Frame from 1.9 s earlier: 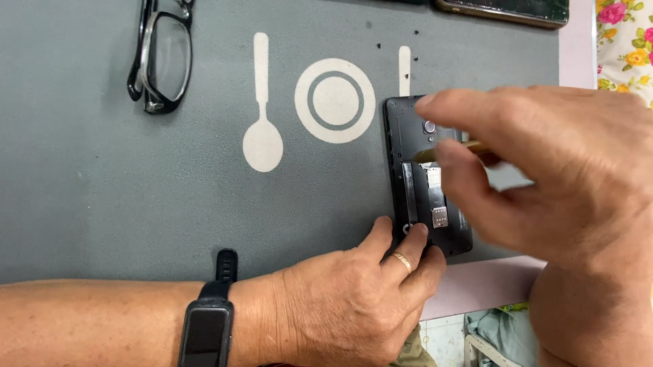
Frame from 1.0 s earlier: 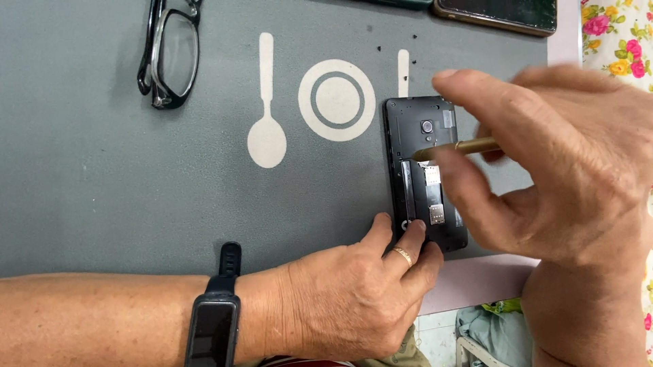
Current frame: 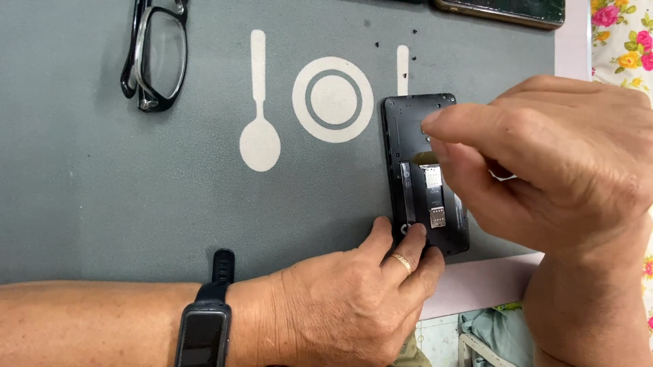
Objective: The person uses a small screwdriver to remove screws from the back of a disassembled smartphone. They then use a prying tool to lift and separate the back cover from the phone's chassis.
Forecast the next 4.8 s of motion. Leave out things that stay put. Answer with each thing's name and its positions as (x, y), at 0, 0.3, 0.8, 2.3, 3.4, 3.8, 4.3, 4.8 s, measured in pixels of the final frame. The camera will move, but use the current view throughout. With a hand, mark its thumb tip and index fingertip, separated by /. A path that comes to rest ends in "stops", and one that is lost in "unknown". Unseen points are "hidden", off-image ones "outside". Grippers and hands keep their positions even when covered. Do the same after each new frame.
small brass screwdriver: (431, 157) (430, 155) (430, 159) (464, 136) (462, 136) (467, 140) (462, 142) (457, 143)
left hand: (417, 317)/(417, 286) (412, 319)/(409, 290) (422, 278)/(410, 269) (420, 296)/(427, 265) (424, 293)/(426, 261) (427, 334)/(414, 275) (426, 304)/(417, 272) (415, 298)/(411, 279)
right hand: (463, 106)/(439, 127) (456, 107)/(435, 115) (457, 123)/(420, 133) (444, 117)/(430, 89) (418, 126)/(428, 89) (461, 114)/(428, 111) (448, 136)/(408, 140) (439, 120)/(423, 102)

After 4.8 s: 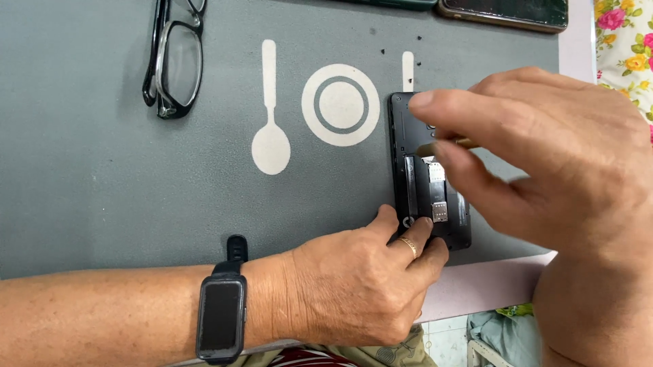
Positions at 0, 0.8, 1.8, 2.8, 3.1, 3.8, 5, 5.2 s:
small brass screwdriver: (459, 144) (459, 140) (457, 142) (440, 148) (465, 141) (464, 139) (455, 139) (461, 138)
left hand: (420, 297)/(417, 278) (417, 294)/(416, 279) (422, 297)/(420, 278) (415, 295)/(414, 280) (417, 298)/(421, 275) (417, 299)/(415, 279) (433, 298)/(420, 273) (433, 307)/(412, 278)
right hand: (442, 121)/(426, 105) (447, 108)/(425, 103) (485, 126)/(430, 102) (482, 101)/(439, 108) (418, 123)/(435, 89) (435, 119)/(433, 91) (445, 136)/(417, 102) (452, 111)/(411, 81)

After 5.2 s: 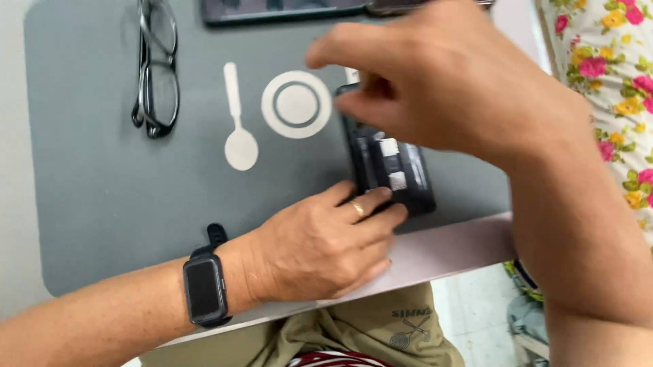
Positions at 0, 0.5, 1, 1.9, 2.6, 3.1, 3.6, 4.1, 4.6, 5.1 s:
small brass screwdriver: (373, 101) (377, 93) (380, 94) (383, 96) (375, 93) (382, 86) (373, 94) (364, 102) (355, 110) (359, 107)
left hand: (397, 259)/(379, 240) (414, 213)/(414, 211) (394, 218)/(394, 212) (389, 264)/(399, 216) (378, 254)/(392, 219) (380, 253)/(390, 223) (384, 258)/(392, 220) (380, 249)/(393, 218) stops
right hand: (364, 82)/(318, 64) (380, 90)/(331, 63) (373, 76)/(317, 72) (378, 109)/(359, 68) (351, 91)/(341, 70) (354, 78)/(341, 67) (381, 101)/(333, 97) (351, 110)/(335, 92) (376, 90)/(342, 96) (366, 97)/(336, 91)

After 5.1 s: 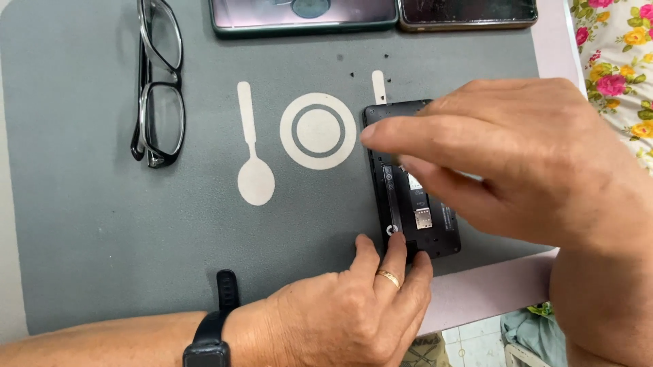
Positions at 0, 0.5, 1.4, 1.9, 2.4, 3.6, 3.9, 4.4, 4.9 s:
small brass screwdriver: (405, 155) (411, 153) (404, 157) (395, 160) (394, 160) (418, 148) (422, 147) (412, 155) (421, 148)
left hand: (410, 303)/(417, 269) (413, 311)/(421, 268) (409, 317)/(422, 273) (409, 312)/(421, 272) (408, 312)/(418, 270) (414, 315)/(420, 267) stops
right hand: (415, 145)/(383, 139) (408, 149)/(381, 127) (443, 127)/(384, 128) (407, 118)/(395, 134) (403, 116)/(397, 136) (398, 139)/(384, 122) (391, 134)/(391, 122) (424, 145)/(383, 141) (440, 134)/(391, 113)

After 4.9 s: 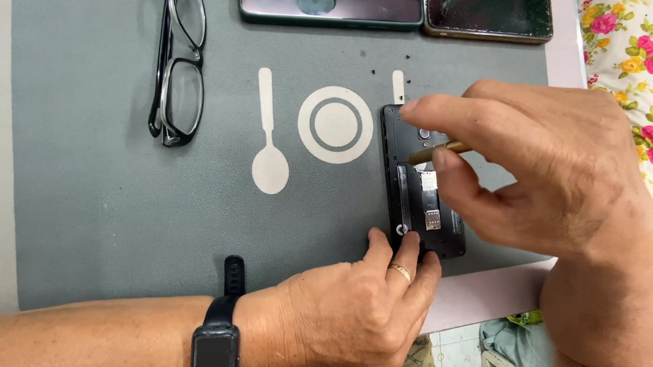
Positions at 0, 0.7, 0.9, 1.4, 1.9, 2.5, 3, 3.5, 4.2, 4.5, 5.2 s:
small brass screwdriver: (444, 150) (426, 154) (444, 150) (428, 156) (435, 156) (444, 157) (422, 159) (428, 160) (420, 160) (423, 159) (417, 161)
left hand: (423, 318)/(425, 267) (426, 322)/(424, 269) (431, 325)/(426, 264) (426, 318)/(420, 274) (423, 316)/(414, 277) (424, 321)/(421, 276) (422, 317)/(411, 283) (431, 336)/(411, 283) (424, 320)/(408, 275) stops
right hand: (463, 138)/(419, 113) (441, 119)/(428, 116) (433, 141)/(418, 113) (455, 127)/(411, 118) (447, 146)/(401, 151) (449, 137)/(421, 128) (443, 120)/(417, 134) (464, 121)/(427, 132) (447, 115)/(436, 138) (467, 119)/(431, 132) (451, 126)/(419, 141)

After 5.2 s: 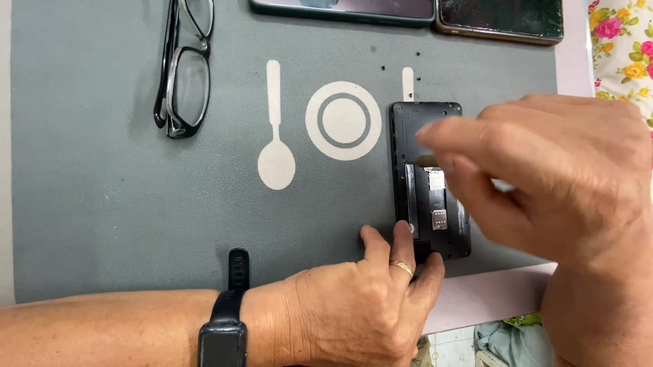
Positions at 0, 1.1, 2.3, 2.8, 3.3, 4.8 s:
small brass screwdriver: (430, 160) (430, 159) (459, 155) (456, 154) (461, 152) (461, 150)
right hand: (465, 125)/(433, 140) (454, 130)/(422, 129) (447, 145)/(435, 118) (445, 137)/(431, 116) (424, 139)/(441, 112) (436, 149)/(440, 98)

